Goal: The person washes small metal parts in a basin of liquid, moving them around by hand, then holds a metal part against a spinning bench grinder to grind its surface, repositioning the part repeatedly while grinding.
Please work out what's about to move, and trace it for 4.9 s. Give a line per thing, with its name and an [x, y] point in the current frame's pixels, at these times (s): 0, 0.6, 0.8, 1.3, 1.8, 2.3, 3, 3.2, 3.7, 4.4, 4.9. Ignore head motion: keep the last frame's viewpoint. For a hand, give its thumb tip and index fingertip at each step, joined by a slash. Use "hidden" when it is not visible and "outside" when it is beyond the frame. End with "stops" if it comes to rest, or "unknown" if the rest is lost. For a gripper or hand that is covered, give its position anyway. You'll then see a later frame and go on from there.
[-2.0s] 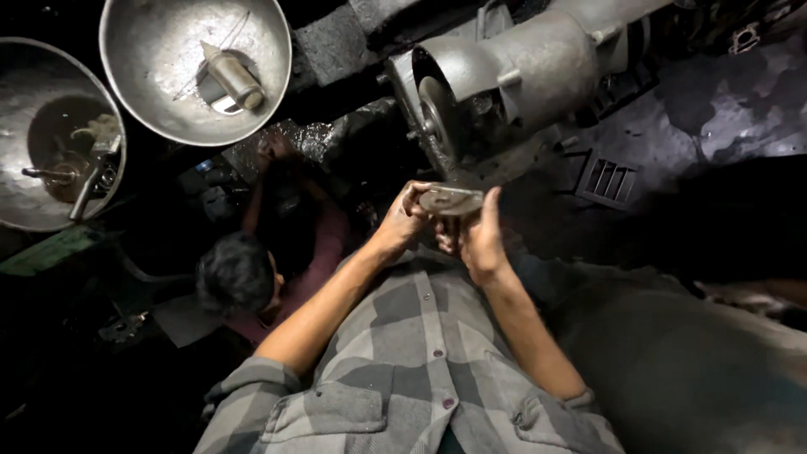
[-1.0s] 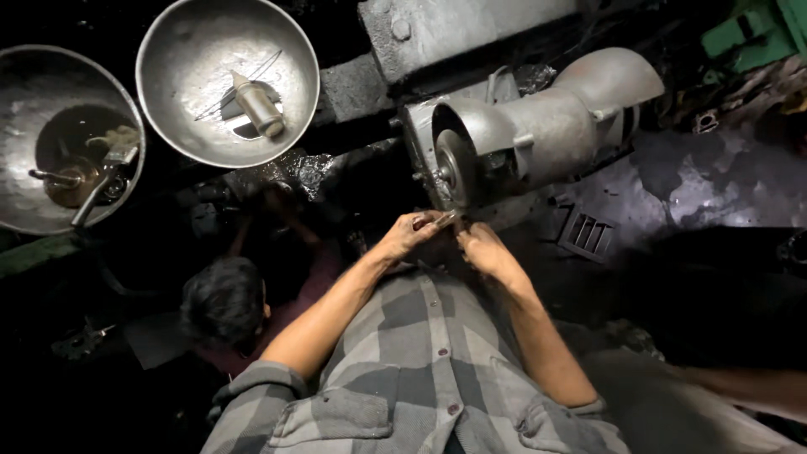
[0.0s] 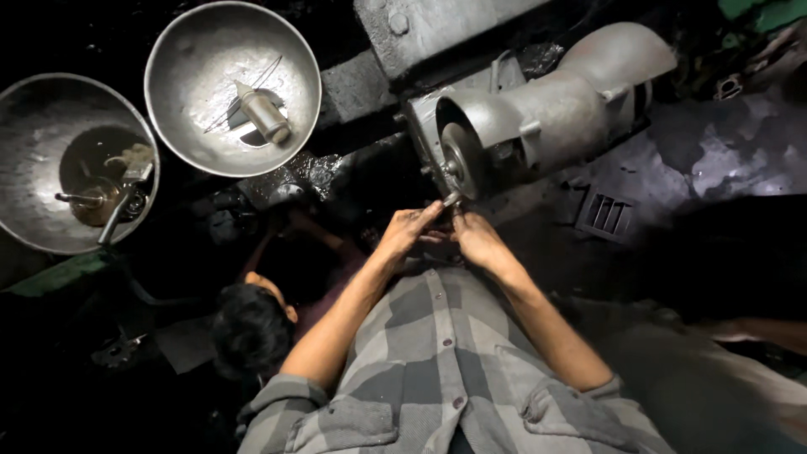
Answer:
round metal gear with shaft: [449, 204] [455, 209] [463, 213] [442, 222] [463, 212] [453, 219] [444, 209] [446, 210] [460, 223] [441, 211] [448, 215]
left hand: [436, 205]/[446, 218] [450, 205]/[453, 216] [459, 211]/[459, 214] [428, 247]/[425, 222] [456, 218]/[451, 209] [445, 236]/[436, 218] [450, 214]/[444, 200] [452, 212]/[446, 200] [452, 243]/[448, 221] [435, 228]/[430, 219] [447, 224]/[440, 215]
right hand: [457, 211]/[454, 227] [469, 208]/[461, 235] [475, 211]/[470, 241] [454, 227]/[452, 248] [469, 215]/[476, 243] [463, 224]/[460, 248] [459, 215]/[458, 239] [460, 218]/[463, 240] [473, 227]/[473, 251] [454, 221]/[448, 239] [458, 224]/[455, 242]

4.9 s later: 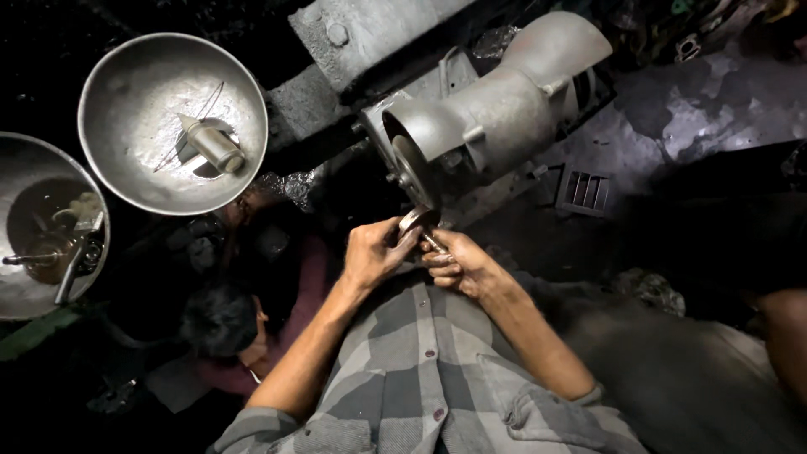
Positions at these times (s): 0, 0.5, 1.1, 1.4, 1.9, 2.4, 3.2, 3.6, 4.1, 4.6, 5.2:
round metal gear with shaft: [419, 222] [410, 236] [411, 219] [415, 220] [419, 220] [426, 237] [412, 219] [420, 220] [416, 233] [410, 218] [419, 217]
left hand: [418, 233]/[410, 224] [400, 264]/[397, 242] [408, 233]/[404, 221] [412, 228]/[409, 216] [418, 224]/[414, 215] [418, 261]/[412, 239] [407, 233]/[402, 226] [419, 225]/[411, 222] [408, 258]/[402, 238] [402, 234]/[399, 221] [417, 217]/[404, 225]
right hand: [431, 229]/[430, 248] [426, 247]/[420, 263] [426, 223]/[423, 247] [428, 224]/[427, 247] [431, 221]/[429, 243] [446, 239]/[441, 259] [427, 224]/[424, 244] [434, 225]/[432, 242] [434, 236]/[429, 260] [426, 223]/[422, 244] [430, 221]/[434, 239]

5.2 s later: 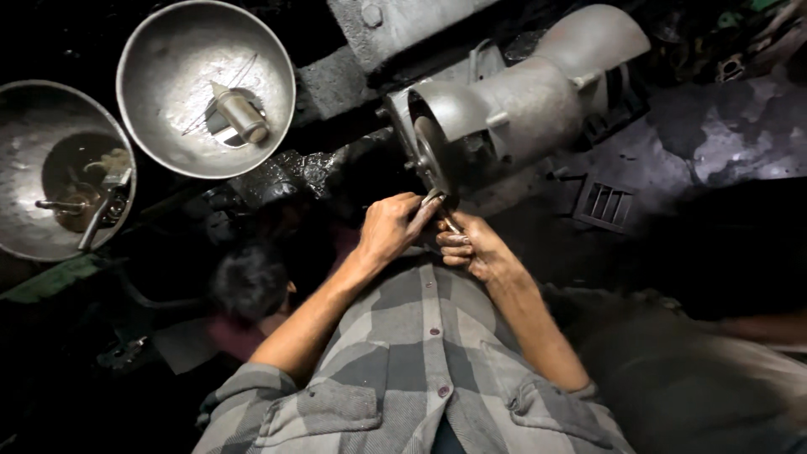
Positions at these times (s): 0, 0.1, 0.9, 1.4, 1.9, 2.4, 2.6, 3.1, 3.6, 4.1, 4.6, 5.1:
round metal gear with shaft: [438, 204] [444, 206] [427, 206] [434, 205] [449, 216] [432, 209] [434, 210] [432, 204] [434, 216] [432, 208] stops
left hand: [436, 203]/[421, 210] [442, 204]/[426, 211] [416, 226]/[412, 211] [428, 207]/[421, 199] [437, 230]/[429, 210] [423, 229]/[419, 217] [427, 228]/[421, 212] [428, 215]/[415, 212] [422, 237]/[413, 225] [421, 227]/[419, 212] [421, 218]/[420, 207] [432, 205]/[423, 204]
right hand: [448, 210]/[450, 228] [453, 212]/[454, 230] [442, 213]/[435, 232] [445, 214]/[447, 226] [461, 223]/[452, 244] [450, 218]/[442, 234] [450, 216]/[444, 234] [450, 216]/[446, 230] [451, 222]/[444, 244] [446, 219]/[439, 234] [442, 217]/[438, 233] [444, 213]/[443, 228]

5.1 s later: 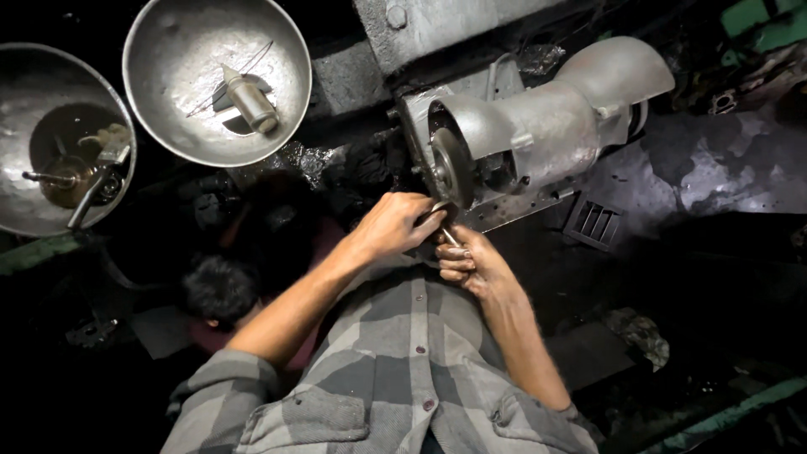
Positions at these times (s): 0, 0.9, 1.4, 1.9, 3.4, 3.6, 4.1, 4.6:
round metal gear with shaft: [440, 216] [430, 219] [434, 212] [448, 221] [452, 222] [467, 227] [477, 216] [439, 213]
left hand: [441, 216]/[431, 213] [420, 237]/[418, 226] [426, 225]/[422, 216] [443, 227]/[432, 222] [434, 227]/[437, 231] [444, 229]/[454, 232] [450, 219]/[464, 225] [415, 223]/[427, 218]
right hand: [449, 223]/[448, 239] [446, 228]/[436, 243] [448, 224]/[441, 239] [462, 233]/[455, 243] [461, 232]/[455, 248] [480, 232]/[468, 248] [487, 223]/[475, 244] [447, 228]/[441, 246]

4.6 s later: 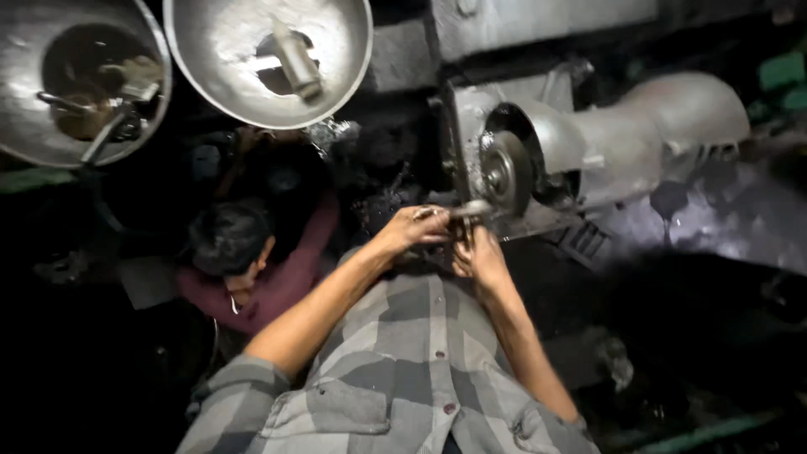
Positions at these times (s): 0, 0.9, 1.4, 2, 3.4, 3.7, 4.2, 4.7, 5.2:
round metal gear with shaft: [467, 212] [465, 214] [472, 211] [480, 237] [477, 217] [472, 236] [464, 219] [478, 221] [467, 220]
left hand: [444, 218]/[453, 214] [451, 233]/[445, 218] [466, 224]/[457, 214] [467, 253]/[466, 233] [482, 225]/[477, 215] [460, 256]/[466, 228] [460, 229]/[457, 215] [482, 225]/[472, 219] [452, 236]/[451, 221]
right hand: [471, 228]/[462, 244] [482, 224]/[468, 241] [486, 225]/[476, 240] [488, 248]/[476, 263] [489, 236]/[477, 248] [480, 249]/[468, 260] [474, 232]/[464, 245] [489, 232]/[482, 247] [475, 231]/[462, 245]

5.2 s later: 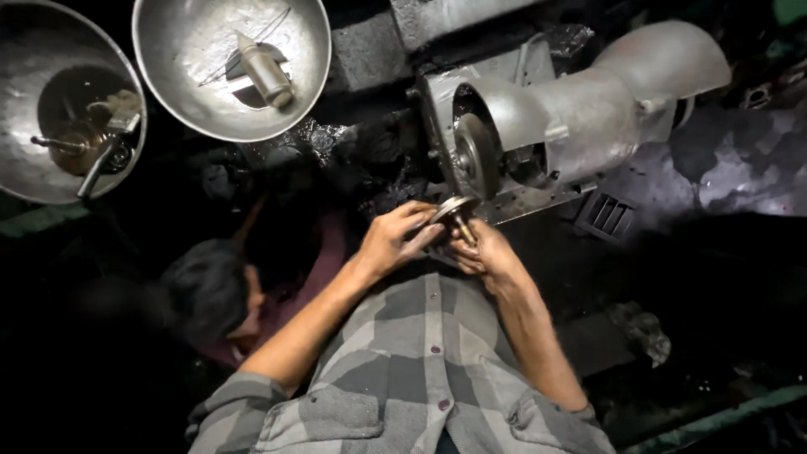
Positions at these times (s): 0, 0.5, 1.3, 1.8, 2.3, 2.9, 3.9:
round metal gear with shaft: [455, 209] [458, 198] [466, 242] [467, 220] [458, 209] [476, 208] [468, 198]
left hand: [438, 228]/[436, 213] [456, 204]/[446, 199] [457, 223]/[467, 220] [458, 197]/[473, 210] [444, 187]/[464, 198] [464, 183]/[480, 195] [456, 165]/[478, 181]
right hand: [468, 220]/[456, 235] [468, 207]/[461, 229] [486, 236]/[485, 236] [491, 217]/[494, 207] [479, 204]/[478, 198] [494, 200]/[499, 183] [486, 192]/[499, 175]

